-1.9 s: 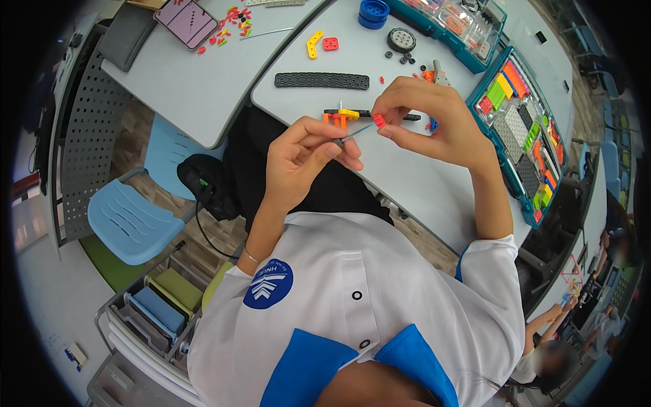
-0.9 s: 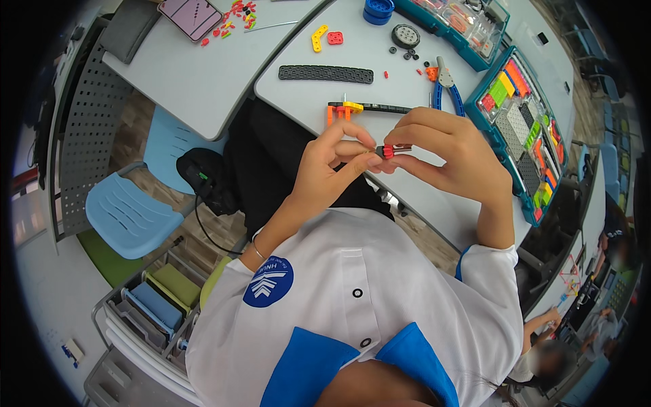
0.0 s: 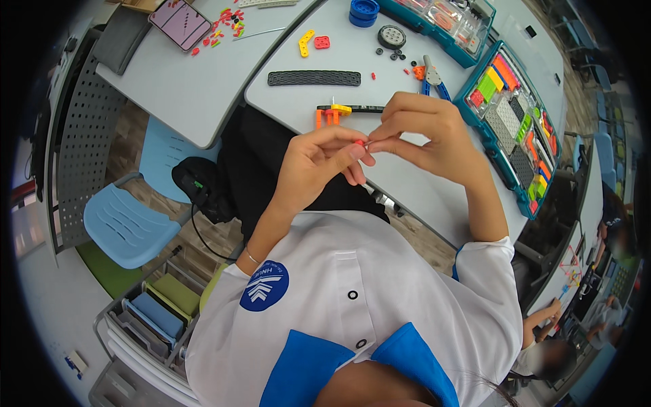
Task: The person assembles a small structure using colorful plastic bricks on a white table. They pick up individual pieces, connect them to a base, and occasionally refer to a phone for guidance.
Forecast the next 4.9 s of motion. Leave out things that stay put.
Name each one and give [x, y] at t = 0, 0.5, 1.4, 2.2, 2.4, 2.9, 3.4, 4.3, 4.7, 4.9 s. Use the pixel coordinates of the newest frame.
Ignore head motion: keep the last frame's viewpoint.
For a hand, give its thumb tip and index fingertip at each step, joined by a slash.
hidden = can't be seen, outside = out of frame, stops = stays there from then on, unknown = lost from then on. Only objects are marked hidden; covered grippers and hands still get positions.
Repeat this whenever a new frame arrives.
thin metal axle with gray end stop: [363, 140] [351, 127] [349, 121] [352, 120] [348, 119] [354, 118] [350, 115] [349, 119] stops
small red gear: [364, 146] [341, 135] stops
small gray spacer: [394, 57] [394, 57] [361, 109] [345, 128] [342, 127] [348, 127] [343, 125] stops
small gray spacer: [398, 52] [398, 52] [398, 52] [398, 52] [398, 52] [398, 52] hidden hidden [354, 108] [349, 118]
small gray spacer: [379, 51] [379, 51] [379, 51] [379, 51] [379, 51] [379, 51] [379, 50] [372, 61] [354, 105] [348, 115]
left hand: [357, 148]/[366, 143] [340, 135]/[347, 127] [337, 130]/[346, 125] [337, 132]/[341, 116] [335, 131]/[341, 115] [341, 132]/[349, 118] [337, 131]/[344, 118] stops
right hand: [378, 150]/[379, 137] [396, 63]/[398, 56] [372, 116]/[367, 106] [363, 123]/[358, 108] [386, 74]/[387, 63] [395, 55]/[402, 47] [379, 53]/[381, 43] [378, 66]/[372, 54] [364, 114]/[352, 92] [362, 123]/[347, 100]

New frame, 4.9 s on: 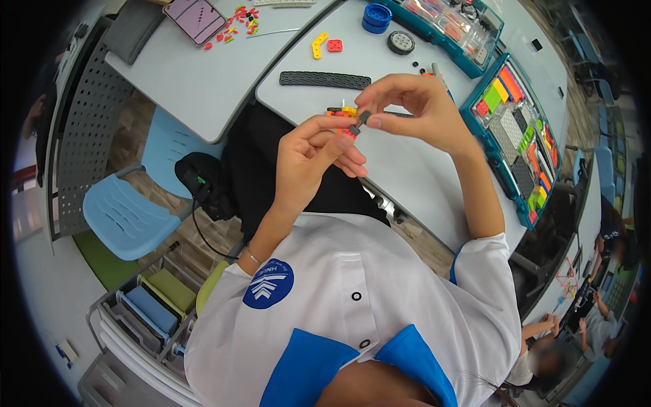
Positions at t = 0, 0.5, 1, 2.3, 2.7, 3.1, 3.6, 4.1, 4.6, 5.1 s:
thin metal axle with gray end stop: [359, 125] [357, 125] [377, 95] [377, 90] [376, 91] [377, 90] [372, 106] [374, 125] [359, 133] [369, 128]
small red gear: [350, 134] [349, 132] [368, 97] [370, 92] [369, 93] [369, 93] [363, 109] [367, 129] [351, 138] [361, 137]
small gray spacer: [355, 130] [354, 127] hidden hidden hidden hidden [368, 108] [373, 125] [358, 133] [367, 132]
small gray spacer: [363, 119] [358, 124] hidden hidden hidden hidden [377, 103] [381, 120] [361, 129] [373, 126]
small gray spacer: [366, 115] [362, 121] hidden hidden hidden hidden [386, 99] [389, 115] [366, 124] [381, 119]
left hand: [347, 135]/[354, 122] [345, 127]/[342, 116] [246, 75]/[253, 69] [172, 43]/[171, 11] [172, 40]/[171, 10] [173, 41]/[171, 17] [323, 109]/[337, 82] [347, 136]/[380, 113] [329, 150]/[371, 111] [348, 148]/[377, 108]
right hand: [372, 126]/[360, 103] [358, 143]/[345, 122] [371, 109]/[364, 91] [371, 100]/[366, 88] [371, 101]/[366, 90] [371, 100]/[366, 90] [367, 122]/[359, 106] [372, 141]/[363, 119] [391, 68]/[391, 42] [410, 36]/[399, 36]

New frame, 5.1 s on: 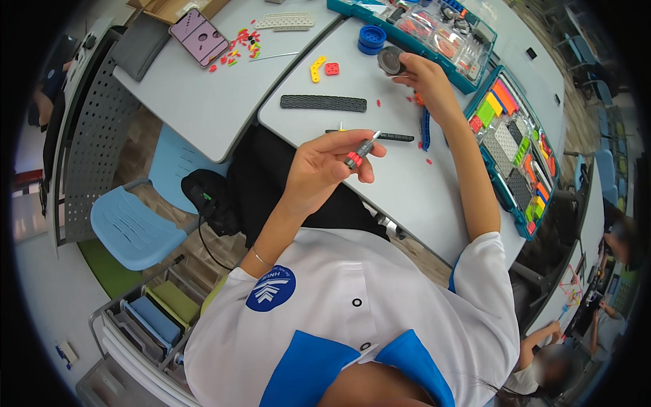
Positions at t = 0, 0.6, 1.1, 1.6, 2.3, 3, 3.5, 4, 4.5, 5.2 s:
thin metal axle with gray end stop: [362, 151] [360, 113] [358, 113] [360, 122] [361, 144] [371, 133] [361, 138] [361, 141] [356, 151] [396, 139]
small red gear: [355, 159] [356, 120] [354, 119] [358, 127] [362, 143] [371, 129] [361, 137] [361, 140] [357, 150] [397, 139]
small gray spacer: [360, 154] [359, 115] [358, 113] [360, 122] hidden hidden hidden hidden hidden hidden
small gray spacer: [363, 150] [361, 110] [360, 109] [361, 118] hidden hidden hidden hidden hidden hidden
small gray spacer: [367, 144] [364, 105] [361, 105] [362, 114] hidden hidden hidden hidden hidden hidden
gray wheel with black tire: [392, 61] [370, 90] [366, 92] [365, 102] [360, 130] [368, 123] [360, 129] [359, 131] [355, 140] [396, 126]
left hand: [341, 170]/[370, 130] [349, 129]/[358, 93] [352, 126]/[354, 93] [357, 142]/[348, 110] [369, 159]/[355, 104] [248, 75]/[234, 56] [193, 49]/[192, 33] [194, 54]/[197, 36] [195, 54]/[198, 37] [210, 81]/[204, 61]
right hand: [404, 57]/[394, 56] [391, 82]/[366, 87] [383, 91]/[363, 94] [380, 97]/[362, 105] [372, 133]/[352, 116] [370, 149]/[357, 117] [360, 148]/[351, 129] [359, 151]/[351, 128] [355, 163]/[347, 133] [391, 150]/[393, 111]

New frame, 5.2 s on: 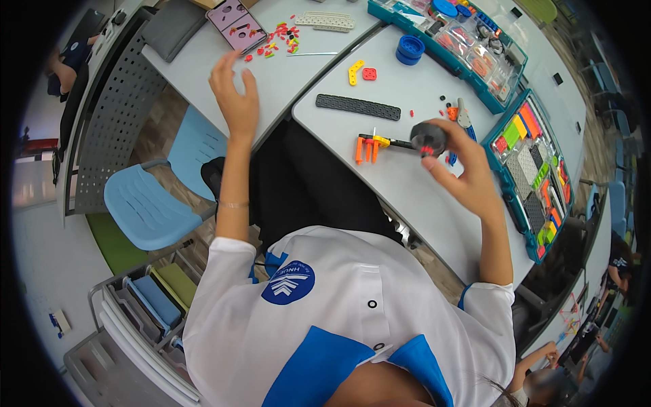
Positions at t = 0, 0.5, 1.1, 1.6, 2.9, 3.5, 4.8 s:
thin metal axle with gray end stop: [427, 151] hidden hidden hidden [421, 115] stops
small red gear: [427, 151] [425, 107] [421, 112] stops
gray wheel with black tire: [428, 138] [426, 98] [425, 103] stops
orange plastic bracket: [452, 113] hidden hidden hidden [454, 119] [456, 116] [431, 159]
blue-handled pliers: [464, 118] [464, 118] [464, 118] [464, 118] [465, 154] [452, 171] [452, 171]
left hand: [244, 70]/[240, 50] [324, 113]/[324, 90] [319, 119]/[320, 98] [345, 93]/[346, 74] [347, 112]/[346, 94] [376, 165]/[388, 125] [362, 130]/[364, 123]
right hand: [422, 161]/[426, 123] [423, 116]/[428, 87] [421, 120]/[422, 93] [429, 123]/[426, 96] [458, 141]/[460, 112] [454, 122]/[454, 107] [440, 161]/[438, 153]

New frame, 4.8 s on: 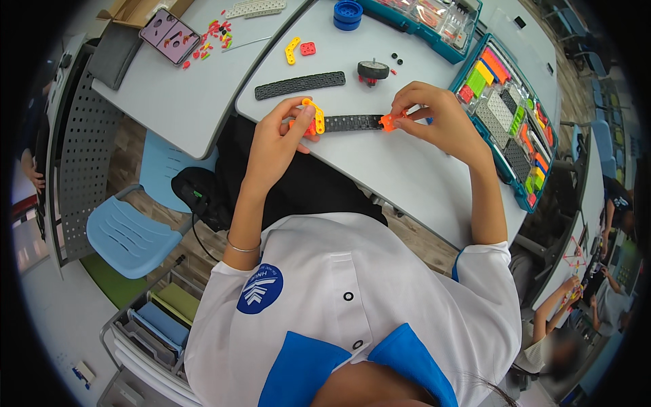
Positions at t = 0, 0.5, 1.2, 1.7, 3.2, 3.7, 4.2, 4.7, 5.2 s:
black beam with yellow and orange attachments: [348, 123] [349, 124] [350, 125] [346, 122] [357, 124] [359, 123] [360, 125] stops
orange plastic bracket: [390, 122] [394, 119] [395, 119] [394, 119] [403, 116] [399, 112] stops
left hand: [309, 107]/[313, 100] [311, 108]/[312, 103] [310, 107]/[314, 103] [332, 132]/[319, 101] [332, 133]/[333, 116] [332, 135]/[332, 120] [334, 140]/[333, 124] [335, 140]/[335, 127] [335, 142]/[334, 131]
right hand: [401, 123]/[396, 115] [399, 125]/[396, 114] [402, 126]/[396, 118] [397, 125]/[391, 113] [395, 129]/[394, 112] [396, 114]/[403, 124] [399, 118]/[408, 123] stops

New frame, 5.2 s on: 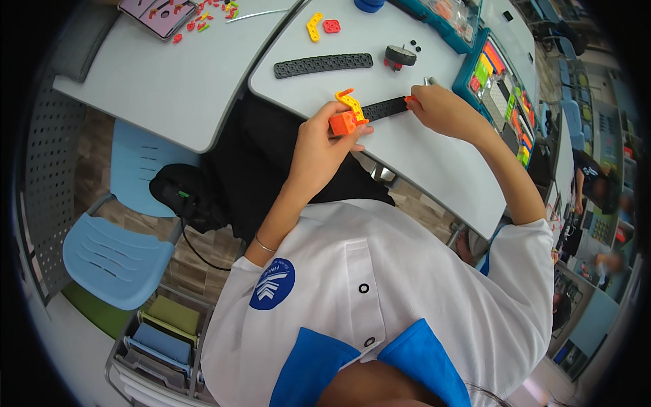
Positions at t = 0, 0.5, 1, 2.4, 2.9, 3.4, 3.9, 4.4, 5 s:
thin metal axle with gray end stop: [397, 65] [397, 65] [397, 65] [462, 114] [417, 140] [414, 142] [419, 145] stops
small red gear: [397, 66] [397, 66] [397, 66] [468, 115] [419, 144] [415, 147] [421, 149] stops
small gray spacer: hidden hidden hidden [462, 113] [418, 139] [415, 141] [420, 144] [424, 142] [421, 139]
gray wheel with black tire: [401, 55] [401, 55] [401, 55] [451, 111] [417, 129] [417, 130] [422, 133] stops
black beam with yellow and orange attachments: [375, 111] [375, 111] [368, 103] [365, 102] [368, 100] [390, 110] [395, 112] [398, 113] [397, 120]
orange plastic bracket: [410, 101] [408, 100] [412, 102] [409, 103] [412, 98] [441, 117] [445, 125] [447, 127] [447, 136]
left hand: [363, 125]/[358, 114] [368, 126]/[358, 114] [359, 117]/[350, 102] [344, 115]/[339, 93] [347, 123]/[338, 94] [363, 147]/[355, 103] [364, 153]/[358, 106] [361, 155]/[364, 108] [361, 158]/[372, 116]
right hand: [408, 103]/[419, 106] [408, 102]/[417, 105] [403, 73]/[418, 59] [480, 105]/[434, 88] [412, 156]/[419, 112] [401, 166]/[429, 117] [404, 163]/[451, 112] [411, 158]/[449, 108] [411, 154]/[443, 105]

